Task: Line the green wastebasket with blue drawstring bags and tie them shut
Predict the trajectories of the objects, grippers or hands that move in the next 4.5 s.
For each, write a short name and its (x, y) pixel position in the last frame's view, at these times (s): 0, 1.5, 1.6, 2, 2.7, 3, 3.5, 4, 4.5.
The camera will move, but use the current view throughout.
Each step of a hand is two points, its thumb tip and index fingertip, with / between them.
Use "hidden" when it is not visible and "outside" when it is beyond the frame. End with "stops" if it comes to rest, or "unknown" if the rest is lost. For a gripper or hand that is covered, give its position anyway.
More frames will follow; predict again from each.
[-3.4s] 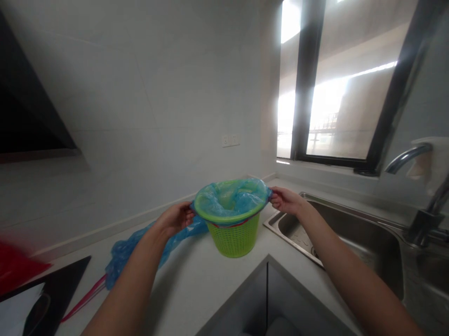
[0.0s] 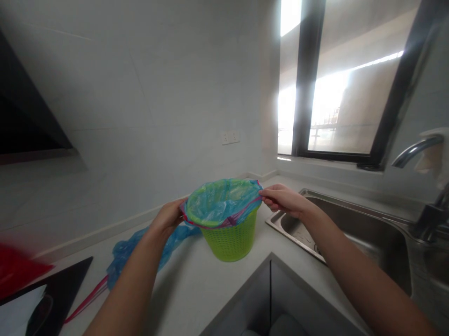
blue drawstring bag: (224, 203) (217, 204) (217, 204) (216, 200) (208, 204) (207, 203) (205, 199) (216, 189) (215, 188)
left hand: (192, 199)/(190, 203) (199, 226)/(203, 233) (197, 226)/(198, 233) (184, 224)/(187, 229) (157, 219)/(162, 238) (172, 211)/(172, 218) (150, 212)/(147, 214) (150, 193)/(144, 191) (149, 177)/(147, 161)
right hand: (256, 193)/(266, 201) (219, 186)/(223, 192) (221, 185)/(225, 190) (221, 170)/(221, 176) (236, 182)/(242, 190) (241, 185)/(246, 190) (240, 181)/(243, 180) (266, 159)/(270, 160) (262, 173)/(263, 163)

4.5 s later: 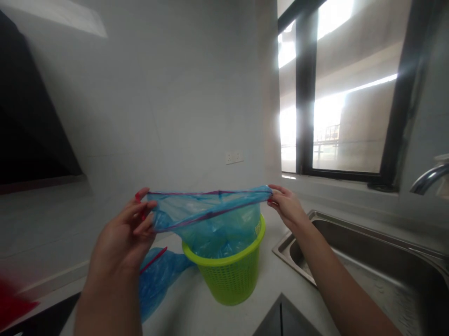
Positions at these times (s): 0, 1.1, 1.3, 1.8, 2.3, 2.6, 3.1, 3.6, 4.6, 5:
blue drawstring bag: (219, 218) (230, 217) (227, 219) (224, 219) (240, 249) (241, 252) (242, 255) (243, 254) (238, 251) (232, 248)
left hand: (151, 209)/(151, 192) (166, 213)/(163, 201) (169, 208)/(169, 196) (157, 203)/(156, 198) (224, 207)/(222, 206) (237, 214)/(237, 212) (244, 216)/(237, 206) (246, 216)/(242, 212) (235, 217)/(234, 218) (230, 218)/(228, 218)
right hand: (268, 198)/(269, 188) (285, 182)/(285, 176) (277, 183)/(274, 181) (286, 179)/(287, 177) (248, 201)/(252, 212) (241, 215)/(243, 225) (237, 211)/(236, 230) (243, 204)/(240, 209) (238, 209)/(243, 209) (242, 217)/(233, 223)

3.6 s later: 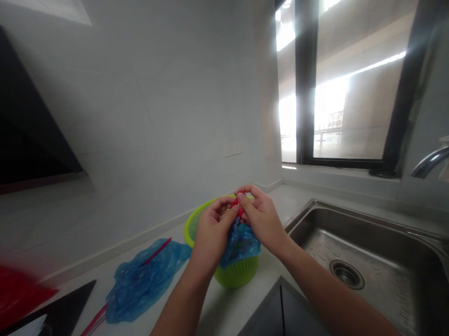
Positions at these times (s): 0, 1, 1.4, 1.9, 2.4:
blue drawstring bag: (239, 240) (235, 238) (229, 235) (222, 233) (218, 217)
left hand: (241, 204)/(238, 201) (231, 206)/(230, 207) (226, 207)/(225, 207) (217, 203)/(216, 204) (166, 203)/(158, 202)
right hand: (238, 193)/(236, 199) (234, 199)/(239, 198) (238, 206)/(230, 212) (226, 209)/(227, 219) (267, 193)/(276, 203)

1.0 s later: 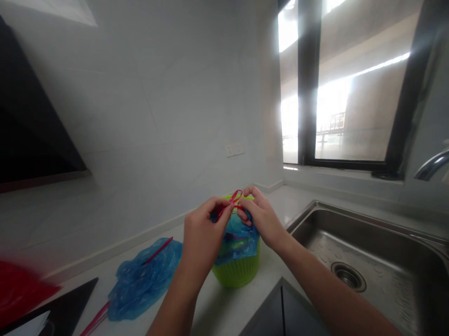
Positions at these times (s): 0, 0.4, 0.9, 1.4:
blue drawstring bag: (237, 238) (231, 235) (224, 233) (220, 217)
left hand: (233, 206)/(233, 207) (229, 207)/(227, 207) (220, 203)/(219, 204) (169, 202)/(161, 201)
right hand: (237, 199)/(242, 199) (241, 206)/(232, 212) (229, 209)/(230, 219) (269, 193)/(279, 204)

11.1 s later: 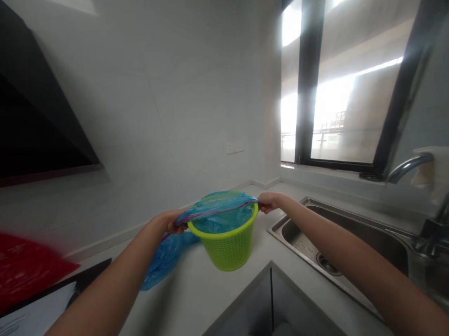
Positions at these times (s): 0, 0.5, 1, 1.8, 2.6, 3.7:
green plastic wastebasket: (227, 240) (227, 240) (227, 240) (227, 240) (224, 242) (222, 249)
blue drawstring bag: (222, 211) (219, 210) (219, 211) (216, 215) (220, 222) (217, 219)
right hand: (253, 208)/(255, 209) (249, 210)/(249, 211) (246, 202)/(245, 204) (256, 218)/(255, 218) (262, 241)/(260, 246) (256, 206)/(264, 210)

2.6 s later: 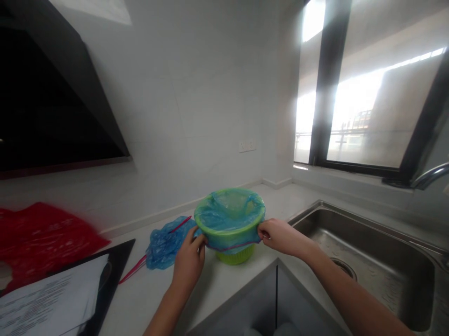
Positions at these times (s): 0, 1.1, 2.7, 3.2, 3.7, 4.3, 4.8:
green plastic wastebasket: (232, 235) (231, 241) (241, 243) (241, 236) (237, 234) (236, 228) (234, 229)
blue drawstring bag: (230, 216) (227, 213) (240, 222) (243, 212) (239, 209) (239, 204) (236, 205)
right hand: (269, 238)/(267, 242) (265, 204)/(272, 207) (267, 209)/(270, 209) (271, 202)/(274, 202) (256, 192)/(257, 188) (260, 187)/(259, 182) (263, 212)/(264, 212)

